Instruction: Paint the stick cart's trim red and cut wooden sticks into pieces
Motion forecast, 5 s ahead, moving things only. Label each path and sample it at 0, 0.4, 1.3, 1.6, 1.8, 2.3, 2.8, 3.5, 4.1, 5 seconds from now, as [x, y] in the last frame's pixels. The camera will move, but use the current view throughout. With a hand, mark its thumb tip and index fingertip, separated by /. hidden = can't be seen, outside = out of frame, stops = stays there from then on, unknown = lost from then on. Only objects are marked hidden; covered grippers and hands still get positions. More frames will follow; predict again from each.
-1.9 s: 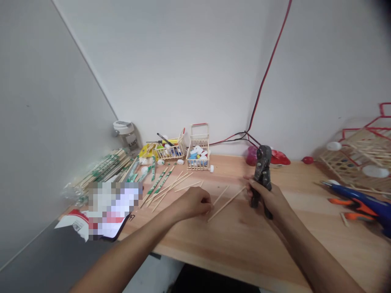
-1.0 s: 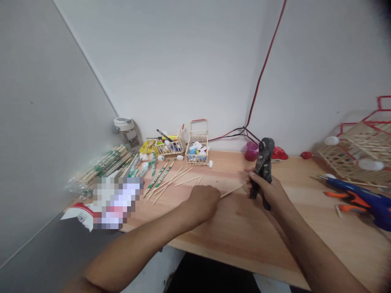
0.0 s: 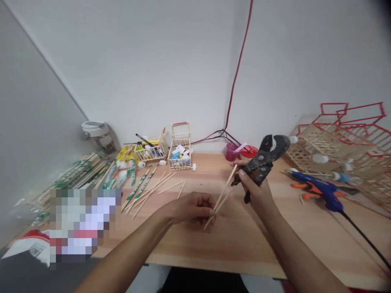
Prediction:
dark cutting pliers: [261, 164] [260, 164] [240, 168] [246, 167] [248, 169] [234, 174] [231, 176] [225, 180] [225, 182] [221, 188]
wooden stick: [221, 197] [218, 197] [209, 181] [210, 168] [210, 161] [203, 158] [199, 164] [200, 163] [201, 168] [200, 169]
short wooden stick: [219, 207] [220, 198] [213, 182] [215, 171] [215, 164] [206, 168] [200, 169] [202, 173] [203, 176] [203, 181]
left hand: [219, 214]/[214, 213] [216, 209]/[218, 208] [196, 183]/[203, 186] [201, 167]/[204, 167] [211, 173]/[210, 169] [209, 163]/[212, 162] [204, 162]/[206, 165] [206, 163]/[203, 172] [208, 166]/[204, 175] [210, 171]/[202, 177]
right hand: [238, 171]/[236, 164] [238, 170]/[237, 171] [224, 177]/[226, 178] [227, 174]/[229, 174] [228, 172]/[230, 172] [216, 182]/[216, 182] [213, 187]/[214, 184] [209, 190]/[212, 194] [208, 192]/[211, 195] [209, 194]/[211, 192]

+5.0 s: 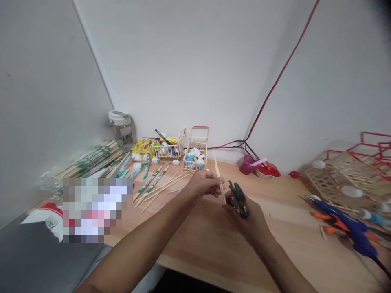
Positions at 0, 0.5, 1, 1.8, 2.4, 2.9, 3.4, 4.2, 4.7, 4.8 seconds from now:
dark cutting pliers: [238, 200] [242, 193] [239, 192] [239, 205] [241, 208] [239, 194] [230, 184] [258, 188] [253, 201] [254, 205]
wooden stick: [219, 177] [219, 172] [225, 174] [213, 194] [220, 204] [211, 195] [232, 202] [229, 195] [228, 186] [227, 188]
short wooden stick: [221, 189] [222, 183] [224, 185] [208, 203] [212, 216] [210, 211] [229, 216] [223, 204] [218, 196] [217, 198]
left hand: [230, 180]/[220, 185] [229, 176]/[223, 182] [234, 178]/[227, 189] [217, 204]/[214, 211] [225, 217]/[219, 225] [216, 205]/[215, 210] [236, 216]/[232, 228] [225, 215]/[220, 224] [228, 195]/[227, 205] [227, 195]/[227, 205]
right hand: [225, 204]/[226, 202] [227, 200]/[226, 201] [224, 199]/[225, 208] [246, 205]/[228, 215] [248, 213]/[230, 216] [235, 206]/[247, 195] [238, 197]/[236, 192] [257, 205]/[232, 186] [262, 213]/[236, 200] [263, 216]/[239, 204]

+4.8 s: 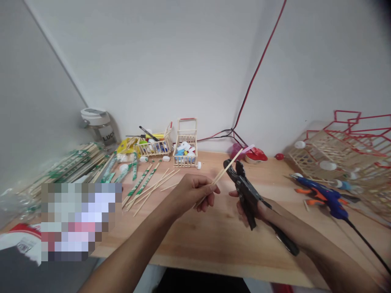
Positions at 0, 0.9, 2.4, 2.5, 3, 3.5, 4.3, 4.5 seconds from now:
dark cutting pliers: [246, 191] [239, 198] [252, 189] [254, 190] [253, 193] [253, 211] [250, 220] [246, 219]
wooden stick: [219, 178] [212, 187] [210, 174] [209, 175] [208, 178] [221, 204] stops
short wooden stick: [210, 190] [204, 197] [208, 184] [207, 186] [206, 189] [214, 222] [214, 215] [214, 212]
left hand: [219, 185]/[220, 195] [217, 194]/[219, 199] [213, 188]/[216, 190] [213, 189]/[217, 190] [211, 191]/[214, 194] [227, 223]/[226, 224] [213, 225]/[213, 238] [208, 223]/[208, 235]
right hand: [255, 200]/[231, 192] [237, 206]/[231, 208] [249, 201]/[250, 204] [251, 202]/[251, 206] [254, 207]/[247, 203] [263, 225]/[263, 238] [254, 239]/[254, 243] [252, 241]/[251, 244]

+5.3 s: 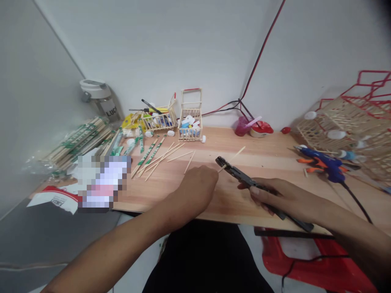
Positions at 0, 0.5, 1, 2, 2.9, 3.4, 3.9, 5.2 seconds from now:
dark cutting pliers: [246, 180] [245, 180] [246, 181] [248, 180] [235, 165] [230, 156] [228, 158] [224, 163]
wooden stick: [224, 167] [224, 166] [225, 165] [228, 164] [222, 155] [218, 148] [217, 149] [211, 158]
left hand: [208, 183]/[210, 187] [208, 181]/[209, 186] [208, 182]/[210, 185] [207, 183]/[211, 183] [208, 167]/[208, 173] [204, 160]/[206, 162] [203, 162]/[205, 163] [201, 167]/[204, 168]
right hand: [248, 193]/[247, 198] [249, 191]/[237, 189] [253, 191]/[236, 190] [254, 193]/[238, 186] [236, 178]/[234, 180] [228, 166]/[230, 167] [225, 166]/[229, 170] [221, 170]/[230, 180]

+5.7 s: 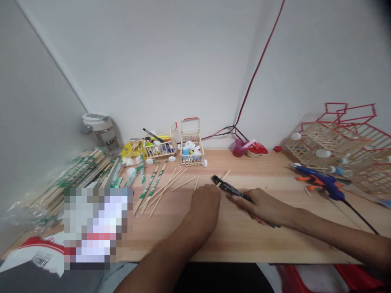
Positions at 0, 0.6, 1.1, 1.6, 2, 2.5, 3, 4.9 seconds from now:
wooden stick: [218, 185] [218, 185] [217, 185] [218, 186] [218, 186] [218, 187] [218, 187] [224, 195]
left hand: [210, 195]/[212, 196] [210, 195]/[212, 196] [211, 195]/[213, 197] [210, 195]/[212, 197] [212, 194]/[213, 197] [212, 195]/[213, 197] [213, 194]/[213, 198] [230, 195]/[230, 197]

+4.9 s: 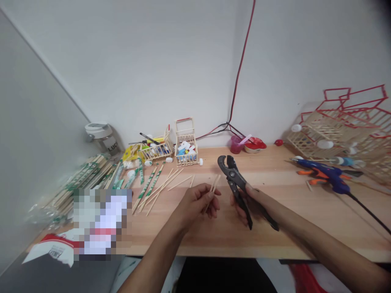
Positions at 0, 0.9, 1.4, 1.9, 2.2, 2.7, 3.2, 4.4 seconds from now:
dark cutting pliers: hidden [236, 177] [241, 175] [238, 177] [237, 176] [247, 173] [256, 170] [256, 166]
wooden stick: [213, 193] [199, 192] [156, 174] [177, 183] [191, 189] [217, 201] [233, 205] [231, 201]
short wooden stick: [210, 191] [197, 192] [152, 175] [173, 183] [187, 189] [213, 200] [229, 203] hidden
wooden stick: [159, 192] [159, 192] [158, 188] [156, 184] [156, 181] [222, 195] [238, 196] [238, 192]
left hand: [216, 192]/[219, 195] [202, 188]/[201, 188] [154, 180]/[155, 187] [158, 190]/[159, 192] [156, 190]/[158, 193] [224, 199]/[226, 204] [247, 202]/[243, 208] [220, 193]/[223, 193]

